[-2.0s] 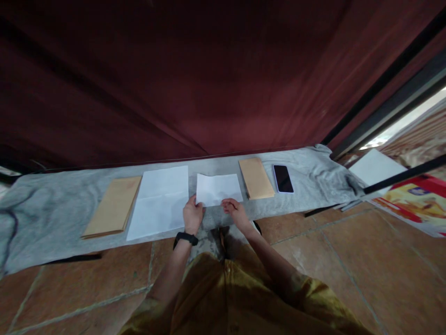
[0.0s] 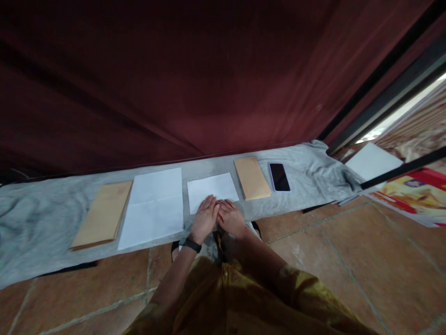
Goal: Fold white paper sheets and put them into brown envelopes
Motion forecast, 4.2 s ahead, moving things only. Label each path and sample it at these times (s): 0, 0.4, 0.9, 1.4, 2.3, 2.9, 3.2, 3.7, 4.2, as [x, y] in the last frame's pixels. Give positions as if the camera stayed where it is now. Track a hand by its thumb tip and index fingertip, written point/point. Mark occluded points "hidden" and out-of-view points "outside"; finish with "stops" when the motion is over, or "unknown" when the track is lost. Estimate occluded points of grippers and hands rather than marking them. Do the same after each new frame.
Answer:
left hand: [218, 206]/[219, 200] [216, 197]/[216, 191] [215, 187]/[216, 182] [216, 203]/[218, 197] [215, 198]/[218, 191] [217, 196]/[214, 185] [212, 204]/[206, 192] [207, 208]/[201, 197] [211, 203]/[204, 194]
right hand: [218, 214]/[213, 207] [218, 214]/[212, 207] [218, 214]/[211, 207] [220, 215]/[212, 209] [221, 215]/[214, 212] [222, 211]/[216, 206] [222, 208]/[216, 202] [209, 197]/[207, 189] [220, 190]/[220, 181]

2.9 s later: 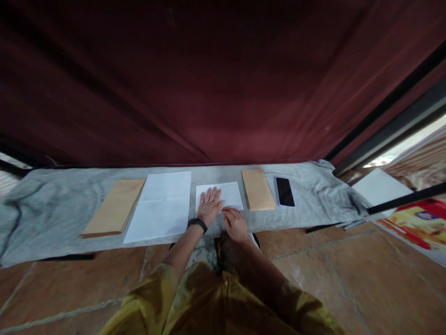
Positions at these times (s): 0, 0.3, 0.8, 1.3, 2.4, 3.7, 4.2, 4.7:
folded white paper sheet: [219, 197] [219, 198] [219, 198] [219, 198] [218, 199] [217, 199] [218, 197] [223, 180]
left hand: [222, 202]/[220, 191] [216, 209]/[212, 197] [212, 213]/[206, 201] [216, 209]/[210, 199] [214, 208]/[211, 198] [219, 221]/[222, 209] [219, 220]/[221, 209] [209, 217]/[203, 202]
right hand: [226, 217]/[220, 212] [226, 215]/[221, 208] [215, 202]/[213, 194] [226, 197]/[226, 188] [227, 198]/[228, 188] [236, 197]/[239, 195] [232, 195]/[235, 196] [235, 189]/[232, 187]

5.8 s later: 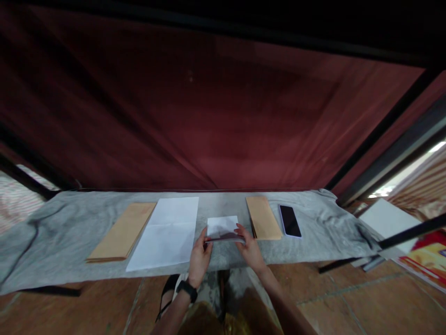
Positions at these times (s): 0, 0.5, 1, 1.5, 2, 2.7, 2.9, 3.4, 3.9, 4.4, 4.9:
left hand: [210, 243]/[206, 229] [209, 239]/[212, 232] [209, 236]/[210, 230] [211, 232]/[204, 220] [211, 232]/[206, 219] [211, 232]/[208, 223] [212, 232]/[209, 225] [212, 234]/[210, 227] [217, 240]/[222, 229] [230, 243]/[229, 230] [220, 241]/[211, 229]
right hand: [237, 242]/[236, 226] [239, 239]/[233, 234] [239, 236]/[237, 233] stops

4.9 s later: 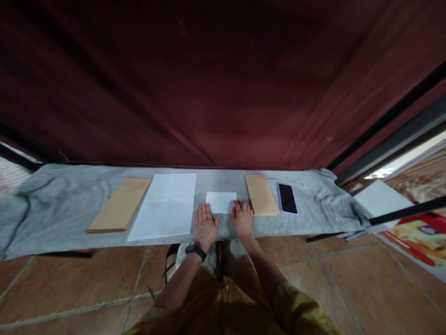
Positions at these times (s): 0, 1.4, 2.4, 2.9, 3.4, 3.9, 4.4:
left hand: [217, 216]/[208, 205] [220, 220]/[220, 208] [221, 219]/[221, 207] [220, 219]/[221, 207] [220, 220]/[221, 208] [224, 213]/[225, 203] [225, 207]/[225, 196]
right hand: [235, 209]/[234, 202] [224, 221]/[222, 210] [230, 214]/[230, 205] [225, 205]/[226, 197] [223, 209]/[220, 201] [228, 209]/[223, 201] [228, 208]/[225, 200]

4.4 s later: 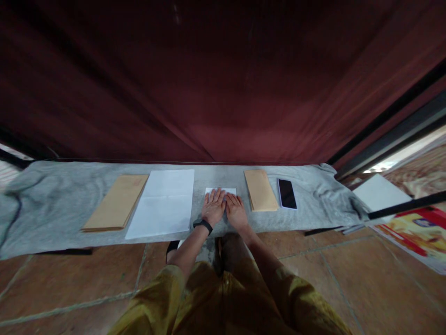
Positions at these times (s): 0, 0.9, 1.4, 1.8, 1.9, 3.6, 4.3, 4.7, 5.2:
folded white paper sheet: [220, 198] [220, 198] [220, 198] [221, 198] [221, 198] [217, 200] [218, 199] [226, 186] [221, 192]
left hand: [224, 203]/[224, 193] [223, 200]/[223, 193] [225, 203]/[228, 195] [222, 200]/[223, 190] [220, 200]/[218, 189] [219, 214]/[220, 202] [224, 213]/[222, 199] [221, 198]/[223, 193] [218, 196]/[218, 196]
right hand: [228, 205]/[224, 197] [227, 203]/[225, 196] [229, 204]/[226, 195] [228, 204]/[226, 196] [228, 204]/[225, 196] [230, 203]/[229, 202] [232, 203]/[231, 201] [236, 198]/[232, 197] [233, 203]/[233, 203]

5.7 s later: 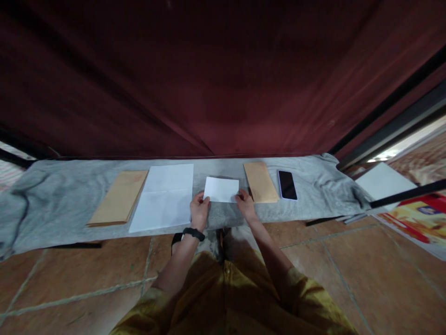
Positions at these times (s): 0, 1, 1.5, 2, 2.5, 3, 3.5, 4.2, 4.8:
left hand: [209, 197]/[207, 194] [210, 203]/[205, 195] [221, 214]/[222, 204] [217, 216]/[218, 204] [216, 216]/[212, 205] [221, 210]/[218, 198] [220, 210]/[217, 198] [219, 206]/[216, 195] [222, 198]/[216, 188]

